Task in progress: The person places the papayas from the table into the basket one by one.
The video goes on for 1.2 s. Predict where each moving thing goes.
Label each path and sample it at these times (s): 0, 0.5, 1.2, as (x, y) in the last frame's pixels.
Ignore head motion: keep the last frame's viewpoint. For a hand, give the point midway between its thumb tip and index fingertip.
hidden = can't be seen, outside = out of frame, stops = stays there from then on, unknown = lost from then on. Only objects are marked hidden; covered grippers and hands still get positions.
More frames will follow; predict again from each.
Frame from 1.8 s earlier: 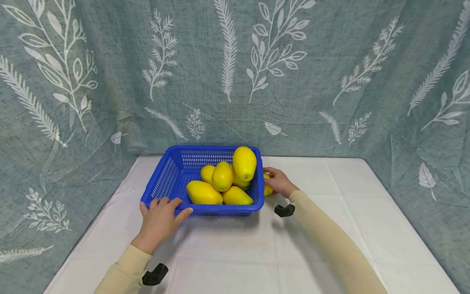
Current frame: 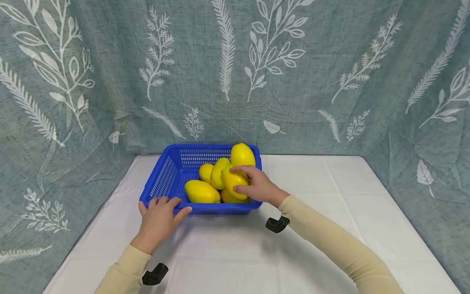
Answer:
yellow papaya: (235, 181) (235, 186) (244, 186)
right hand: (223, 178) (223, 182) (243, 170)

